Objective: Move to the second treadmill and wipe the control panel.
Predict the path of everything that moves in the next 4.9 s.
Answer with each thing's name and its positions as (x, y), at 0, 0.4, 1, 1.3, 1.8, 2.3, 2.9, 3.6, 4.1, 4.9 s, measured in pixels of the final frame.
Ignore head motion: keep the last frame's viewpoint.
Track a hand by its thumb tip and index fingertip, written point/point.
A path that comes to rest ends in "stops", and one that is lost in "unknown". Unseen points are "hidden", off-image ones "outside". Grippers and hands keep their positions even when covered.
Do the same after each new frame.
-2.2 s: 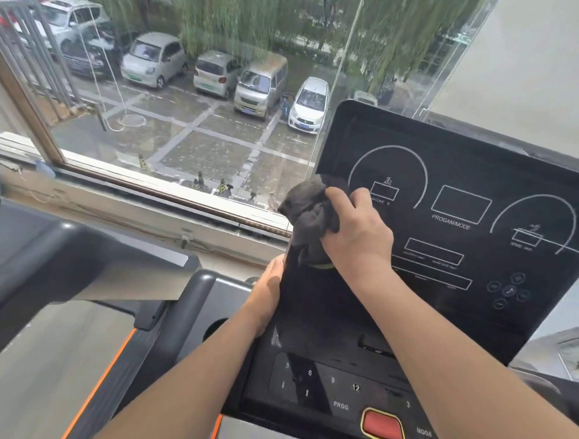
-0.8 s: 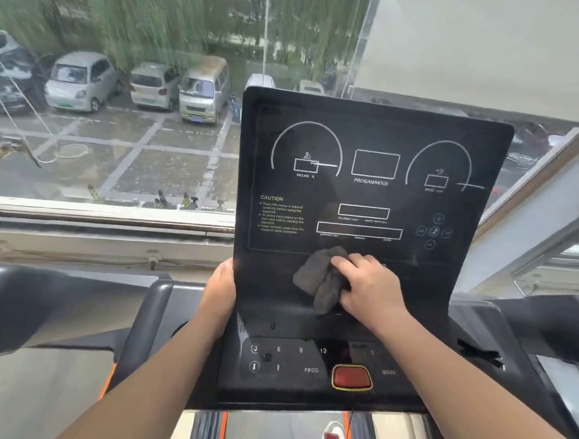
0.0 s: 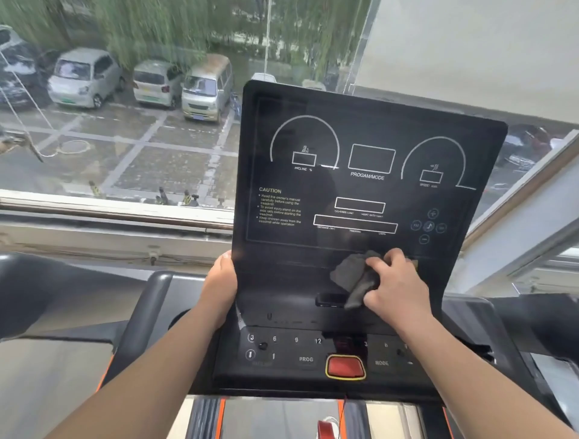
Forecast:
dark gray and green cleaning cloth: (358, 277) (342, 272) (407, 281) (370, 278) (431, 293) (457, 312) (440, 325) (416, 274) (314, 265) (311, 268)
left hand: (225, 254)/(239, 251) (288, 252)/(279, 227) (373, 300)/(387, 295) (372, 308)/(388, 301) (393, 316)/(412, 313) (435, 344)/(431, 321) (435, 293)/(432, 294) (408, 289)/(421, 268) (319, 268)/(319, 250) (316, 270)/(311, 249)
right hand: (371, 291)/(367, 263) (344, 284)/(344, 261) (423, 295)/(413, 273) (379, 296)/(375, 271) (451, 303)/(436, 275) (465, 316)/(453, 297) (476, 269)/(469, 263) (439, 254)/(437, 255) stops

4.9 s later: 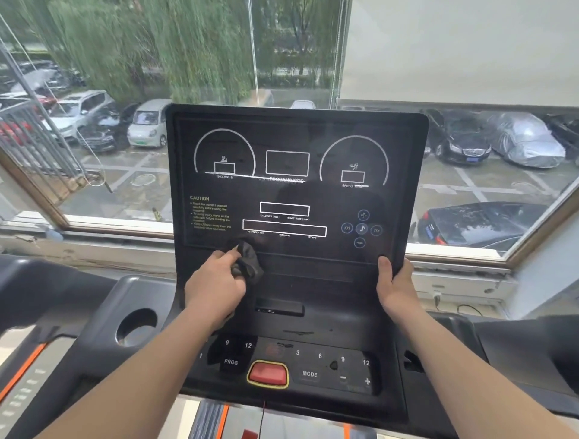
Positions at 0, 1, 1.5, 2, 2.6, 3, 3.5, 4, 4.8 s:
dark gray and green cleaning cloth: (238, 270) (389, 259) (361, 323) (350, 318) (242, 295) (217, 294) (169, 301) (184, 313) (179, 313)
left hand: (239, 271)/(242, 252) (385, 267)/(390, 240) (364, 330)/(372, 308) (342, 320)/(351, 303) (240, 296)/(251, 279) (216, 294)/(227, 279) (161, 308)/(170, 295) (185, 324)/(180, 318) (176, 319)/(175, 313)
right hand: (384, 257)/(394, 260) (399, 263)/(384, 264) (400, 254)/(386, 262) (389, 282)/(386, 269) (328, 284)/(318, 278) (290, 295)/(280, 287) (249, 320)/(237, 313) (244, 333)/(230, 326) (198, 345)/(195, 326)

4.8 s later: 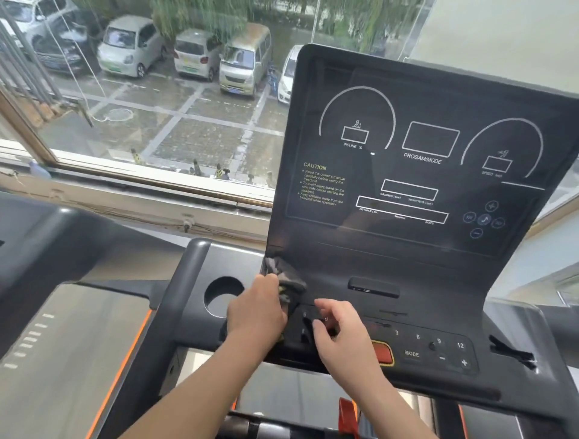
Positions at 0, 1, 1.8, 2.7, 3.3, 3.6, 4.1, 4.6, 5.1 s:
dark gray and green cleaning cloth: (280, 288) (315, 329) (312, 332) (315, 356) (436, 345) (437, 352) (463, 339) (436, 335) (475, 366)
left hand: (279, 294)/(276, 287) (252, 296)/(259, 287) (250, 297)/(259, 287) (249, 293)/(260, 286) (365, 323)/(376, 320) (419, 328)/(427, 324) (493, 365)/(480, 313) (455, 359)/(451, 328) (485, 389)/(484, 370)
right hand: (318, 324)/(313, 306) (310, 332)/(322, 319) (308, 320)/(323, 313) (300, 327)/(309, 320) (432, 317)/(436, 307) (426, 339)/(425, 326) (513, 313)/(509, 299) (480, 286)/(475, 281) (474, 290)/(473, 273)

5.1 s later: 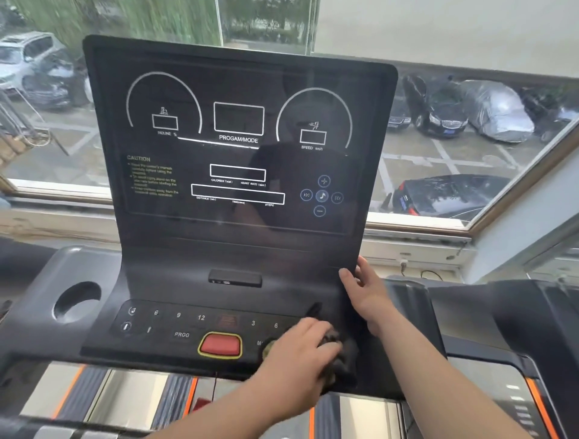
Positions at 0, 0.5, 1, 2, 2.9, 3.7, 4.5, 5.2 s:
dark gray and green cleaning cloth: (324, 351) (331, 350) (327, 302) (326, 351) (332, 367) (130, 325) (120, 330) (106, 433)
left hand: (328, 374)/(334, 355) (332, 370)/(347, 353) (325, 318)/(335, 308) (328, 374)/(338, 359) (335, 398)/(342, 377) (153, 308)/(160, 298) (119, 358)/(121, 342) (136, 389)/(137, 396)
right hand: (341, 272)/(343, 255) (342, 274)/(342, 260) (356, 258)/(343, 265) (361, 259)/(343, 267) (363, 276)/(344, 276) (267, 290)/(265, 279) (156, 337)/(145, 341) (207, 413)/(196, 405)

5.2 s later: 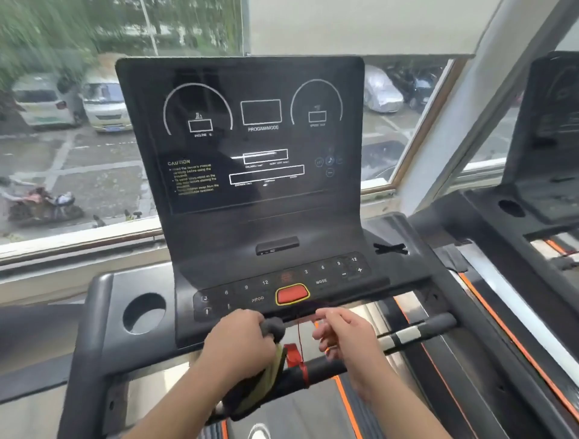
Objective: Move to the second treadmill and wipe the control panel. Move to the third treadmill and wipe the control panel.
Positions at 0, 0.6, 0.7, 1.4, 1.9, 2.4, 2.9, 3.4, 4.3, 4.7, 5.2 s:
dark gray and green cleaning cloth: (258, 367) outside outside outside outside outside outside outside outside (570, 63) (551, 130)
left hand: (266, 328)/(264, 338) outside outside outside outside outside outside outside outside (565, 66)/(577, 37) (543, 136)/(559, 119)
right hand: (325, 318)/(314, 319) outside outside outside outside outside outside outside outside outside outside

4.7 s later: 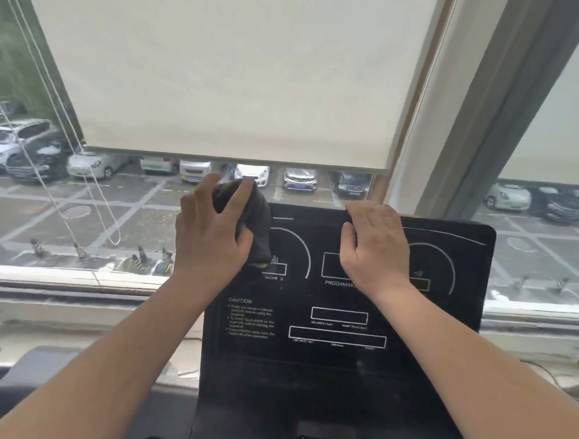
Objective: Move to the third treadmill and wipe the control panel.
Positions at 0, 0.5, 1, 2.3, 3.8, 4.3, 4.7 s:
dark gray and green cleaning cloth: (244, 222) (249, 332) (245, 291) (298, 297) (286, 286) (359, 280) (364, 248)
left hand: (239, 226)/(244, 182) (240, 338)/(267, 315) (233, 295)/(237, 258) (293, 289)/(320, 269) (275, 291)/(290, 253) (345, 280)/(360, 247) (353, 250)/(356, 212)
right hand: (348, 226)/(347, 210) (344, 223)/(349, 209) (344, 223)/(351, 207) (344, 220)/(350, 208) (350, 224)/(347, 201) (443, 227)/(434, 222) (444, 235)/(434, 222)

